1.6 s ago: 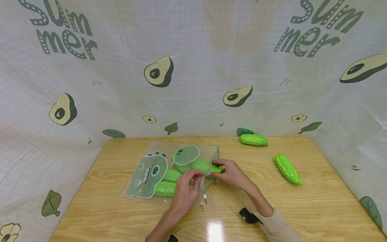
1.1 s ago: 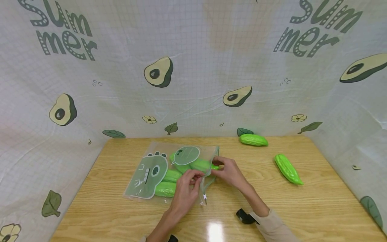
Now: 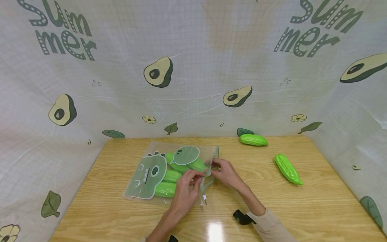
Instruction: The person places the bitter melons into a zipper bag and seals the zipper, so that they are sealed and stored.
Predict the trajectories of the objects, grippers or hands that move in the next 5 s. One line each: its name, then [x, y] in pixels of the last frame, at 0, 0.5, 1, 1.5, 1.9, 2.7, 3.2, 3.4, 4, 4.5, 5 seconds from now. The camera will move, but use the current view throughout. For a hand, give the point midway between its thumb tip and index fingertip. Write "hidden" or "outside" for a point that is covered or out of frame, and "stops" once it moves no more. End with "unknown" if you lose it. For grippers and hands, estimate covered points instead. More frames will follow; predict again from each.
right hand: [208, 170] [206, 170] [204, 170] [207, 170] [212, 167] [228, 159] [237, 152] [240, 149] [247, 145] [251, 142] [254, 141]

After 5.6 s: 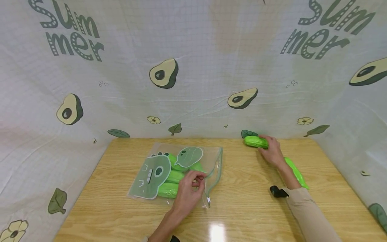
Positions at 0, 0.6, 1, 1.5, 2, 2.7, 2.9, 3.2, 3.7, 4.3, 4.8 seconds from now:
green bitter melon: [258, 142] [257, 141] [257, 142] [256, 143] [255, 145] [253, 148] [254, 149] [253, 151] [251, 155] [249, 160] [244, 165]
right hand: [263, 143] [264, 144] [264, 144] [264, 146] [262, 147] [262, 150] [262, 152] [262, 154] [260, 159] [257, 165] [253, 171]

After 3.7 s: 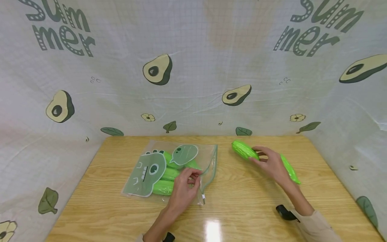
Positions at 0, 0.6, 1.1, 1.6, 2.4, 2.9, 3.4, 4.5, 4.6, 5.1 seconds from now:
green bitter melon: [246, 151] [243, 156] [238, 161] [233, 165] [224, 166] [219, 166] [214, 166] [204, 164] [202, 164] [199, 163]
right hand: [254, 155] [251, 162] [247, 167] [242, 170] [231, 171] [226, 170] [220, 170] [213, 170] stops

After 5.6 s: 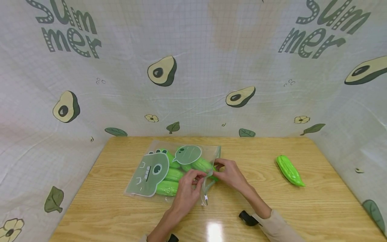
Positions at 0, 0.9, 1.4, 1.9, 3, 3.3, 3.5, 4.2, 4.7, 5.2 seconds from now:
green bitter melon: [201, 164] [199, 163] [197, 163] [196, 164] [193, 167] [191, 168] [190, 169] [187, 171] stops
right hand: [211, 171] [211, 170] [210, 170] [209, 169] [206, 174] [205, 176] [204, 177] [202, 181] [204, 181] [210, 177]

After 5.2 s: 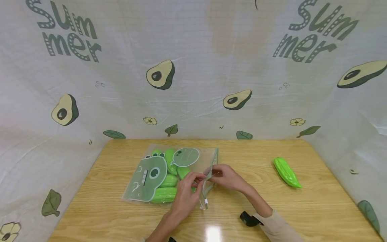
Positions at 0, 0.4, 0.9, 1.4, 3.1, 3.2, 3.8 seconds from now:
right hand: [208, 178] [214, 174] [226, 173] [235, 171] [279, 171] [281, 171] [288, 176]

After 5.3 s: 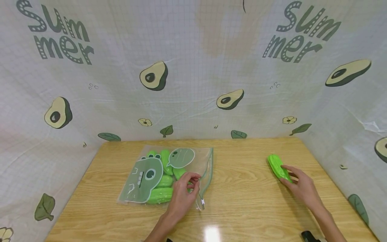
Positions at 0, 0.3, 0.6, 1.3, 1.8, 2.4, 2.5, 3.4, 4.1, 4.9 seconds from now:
green bitter melon: [279, 169] [278, 169] [276, 168] [269, 169] [262, 167] [254, 166] [253, 166] [237, 165] [226, 167] [217, 168]
right hand: [286, 176] [285, 175] [284, 174] [278, 174] [272, 173] [264, 172] [263, 172] [248, 170] [236, 173] [226, 173]

